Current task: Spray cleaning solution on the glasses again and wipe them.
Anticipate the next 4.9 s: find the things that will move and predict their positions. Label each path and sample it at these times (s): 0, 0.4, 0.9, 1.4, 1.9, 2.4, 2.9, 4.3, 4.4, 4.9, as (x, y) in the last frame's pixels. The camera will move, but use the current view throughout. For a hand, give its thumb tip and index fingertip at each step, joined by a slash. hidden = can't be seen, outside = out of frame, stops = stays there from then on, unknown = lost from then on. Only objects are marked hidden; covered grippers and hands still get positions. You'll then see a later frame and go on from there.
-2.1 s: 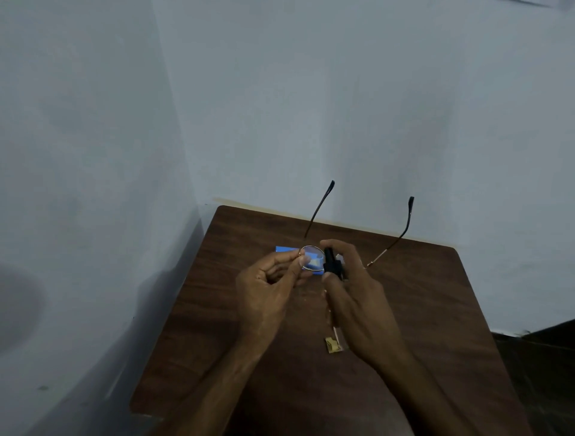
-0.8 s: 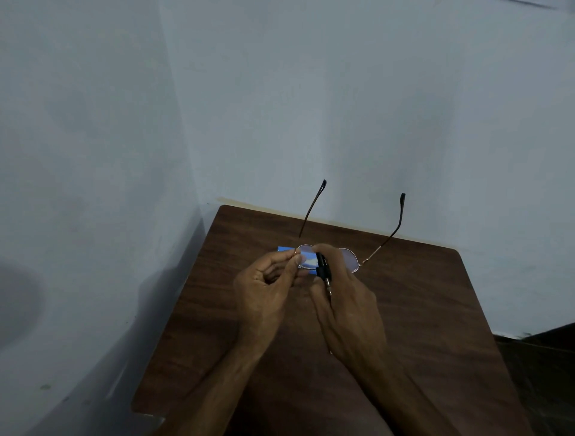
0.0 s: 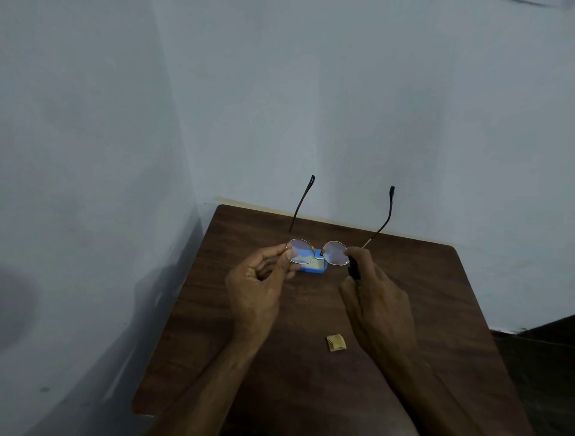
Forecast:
round wire-frame glasses: (318, 253) (317, 255) (316, 268) (326, 279) (329, 285) (326, 286) (348, 293) (350, 309) (350, 312) (353, 316)
clear spray bottle with black nozzle: (356, 279) (367, 287) (397, 327) (396, 333) (400, 336) stops
small yellow cleaning cloth: (336, 343) (336, 343) (336, 343) (336, 343) (336, 343) (337, 322) (338, 289) (331, 289) (331, 291) (337, 311)
left hand: (290, 257)/(284, 245) (291, 259)/(285, 246) (290, 270)/(285, 258) (298, 278)/(297, 266) (300, 282)/(300, 272) (296, 285)/(296, 272) (317, 296)/(315, 282) (316, 304)/(315, 292) stops
right hand: (345, 282)/(344, 252) (350, 286)/(361, 249) (391, 322)/(395, 312) (389, 328)/(397, 317) (355, 357)/(354, 356) (318, 346)/(326, 355) (327, 287)/(330, 285) (327, 298)/(332, 279) (326, 301)/(334, 282) (333, 314)/(339, 301)

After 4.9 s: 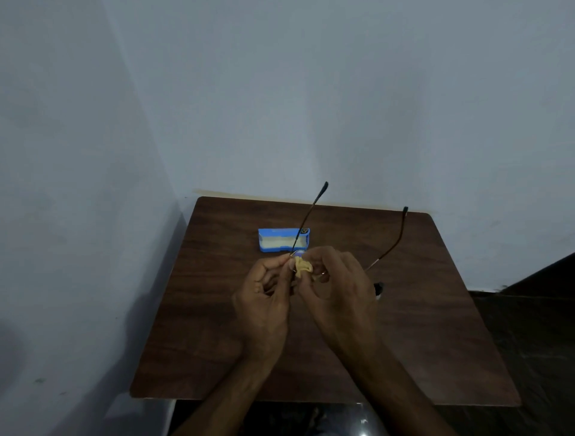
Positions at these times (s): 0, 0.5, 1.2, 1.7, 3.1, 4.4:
round wire-frame glasses: (323, 273) (319, 270) (305, 262) (309, 254) (326, 252) (321, 255)
small yellow cleaning cloth: (303, 266) (298, 253) (288, 250) (291, 242) (307, 234) (294, 229)
left hand: (289, 267)/(285, 257) (293, 273)/(289, 261) (276, 264)/(271, 252) (279, 253)/(277, 244) (299, 253)/(295, 243) (293, 250)/(286, 241)
right hand: (303, 272)/(307, 259) (297, 257)/(303, 240) (286, 256)/(288, 250) (288, 249)/(290, 241) (308, 238)/(305, 232) (297, 245)/(293, 243)

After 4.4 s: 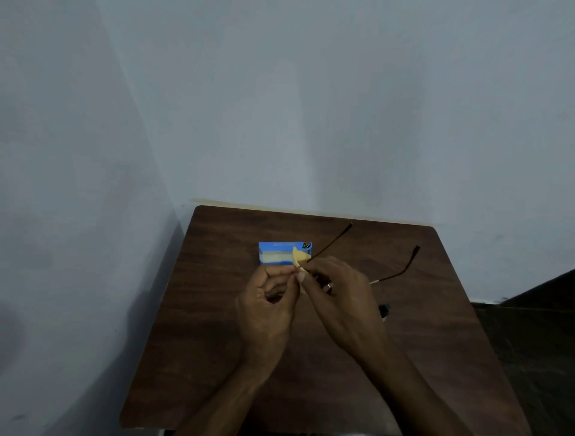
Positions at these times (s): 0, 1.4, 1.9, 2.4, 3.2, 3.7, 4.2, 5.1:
round wire-frame glasses: (328, 284) (330, 284) (311, 273) (298, 267) (296, 238) (301, 245) (300, 248) (295, 243)
small yellow cleaning cloth: (300, 257) (303, 271) (317, 280) (311, 271) (309, 243) (312, 238) (309, 246) (304, 251)
left hand: (298, 277)/(291, 267) (303, 283)/(298, 274) (287, 275)/(280, 268) (270, 266)/(263, 258) (298, 247)/(297, 239) (303, 255)/(301, 247) (299, 257)/(296, 250) (294, 252)/(293, 246)
right hand: (303, 275)/(298, 271) (308, 281)/(305, 274) (315, 290)/(320, 286) (312, 287)/(312, 271) (315, 243)/(317, 248) (316, 253)/(315, 248) (313, 257)/(312, 251) (308, 264)/(308, 257)

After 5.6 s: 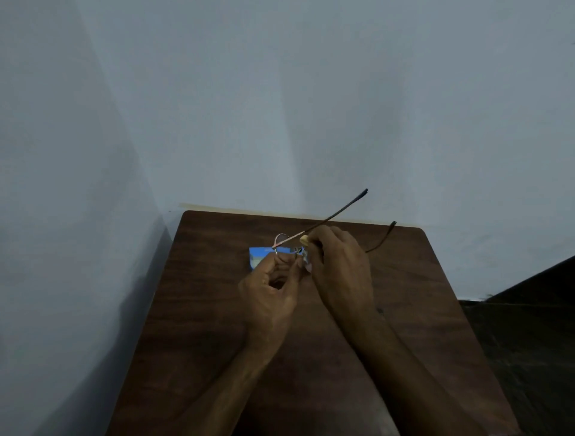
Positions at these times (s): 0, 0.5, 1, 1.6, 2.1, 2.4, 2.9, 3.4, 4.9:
round wire-frame glasses: (297, 253) (301, 251) (299, 249) (311, 256) (314, 264) (314, 256) (309, 254) (307, 265) (325, 283)
small yellow cleaning cloth: (305, 241) (317, 253) (308, 261) (320, 250) (318, 260) (303, 267) (294, 261) (301, 262) (325, 250)
left hand: (300, 261)/(299, 256) (302, 259)/(300, 252) (297, 257)/(296, 250) (311, 268)/(307, 259) (318, 273)/(313, 273) (310, 280)/(301, 267) (303, 284)/(292, 266) (307, 272)/(305, 277) (314, 288)/(308, 286)
right hand: (313, 248)/(311, 245) (314, 255)/(317, 245) (311, 260)/(309, 252) (323, 249)/(320, 241) (316, 264)/(315, 258) (311, 271)/(311, 265) (304, 271)/(304, 265) (310, 267)/(312, 260) (322, 260)/(326, 247)

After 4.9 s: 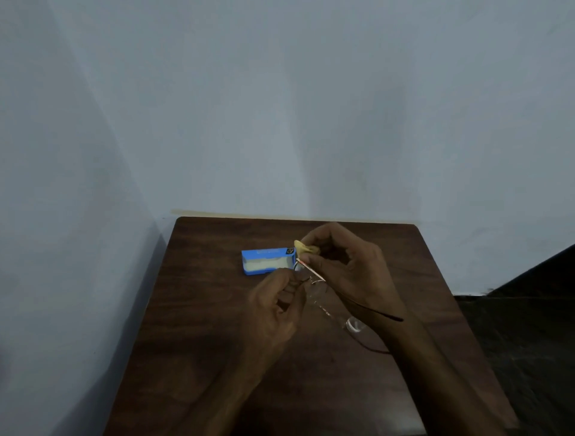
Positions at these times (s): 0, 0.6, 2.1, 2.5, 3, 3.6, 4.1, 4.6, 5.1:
round wire-frame glasses: (309, 281) (311, 282) (284, 267) (289, 275) (319, 276) (317, 276) (302, 276) (310, 282) (320, 295)
small yellow cleaning cloth: (304, 248) (319, 271) (319, 285) (310, 288) (341, 269) (340, 268) (316, 281) (320, 283) (336, 263)
left hand: (299, 287)/(293, 285) (304, 287)/(301, 287) (286, 274)/(284, 267) (292, 282)/(288, 278) (294, 316)/(294, 285) (317, 267)/(318, 267) (296, 257)/(298, 265) (299, 267)/(299, 277) (309, 276)/(306, 282)
right hand: (301, 259)/(304, 246) (320, 275)/(326, 263) (324, 281)/(319, 276) (315, 284)/(305, 285) (335, 257)/(331, 262) (339, 258)/(329, 260) (314, 273)/(307, 273) (325, 273)/(313, 272) (336, 256)/(327, 259)

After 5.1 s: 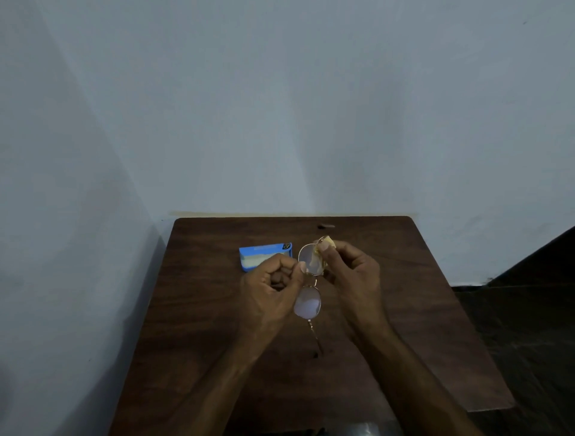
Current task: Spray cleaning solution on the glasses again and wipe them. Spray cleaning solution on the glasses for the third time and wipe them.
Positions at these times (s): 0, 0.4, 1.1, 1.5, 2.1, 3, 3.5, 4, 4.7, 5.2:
round wire-frame glasses: (311, 281) (299, 274) (297, 277) (296, 290) (296, 304) (289, 295) (291, 296) (287, 288) (283, 266) (281, 253)
clear spray bottle with black nozzle: (358, 306) (358, 306) (358, 306) (358, 306) (358, 306) (358, 306) (358, 306) (358, 306) (350, 286) (354, 279)
small yellow cleaning cloth: (324, 250) (303, 287) (306, 308) (312, 318) (311, 335) stops
left hand: (299, 264)/(297, 270) (287, 262)/(286, 271) (283, 265)/(283, 276) (289, 275)/(290, 285) (299, 291)/(297, 296) (243, 303)/(252, 296) (292, 303)/(294, 304) (289, 293)/(290, 294) (285, 271)/(286, 270) (283, 261)/(284, 258)
right hand: (324, 244)/(316, 246) (306, 279)/(292, 286) (305, 302)/(297, 303) (313, 312)/(313, 332) (321, 312)/(316, 315) (309, 300)/(307, 309) (308, 307)/(306, 312) (356, 315)/(375, 303) (348, 278)/(341, 276) (348, 261)/(324, 268)

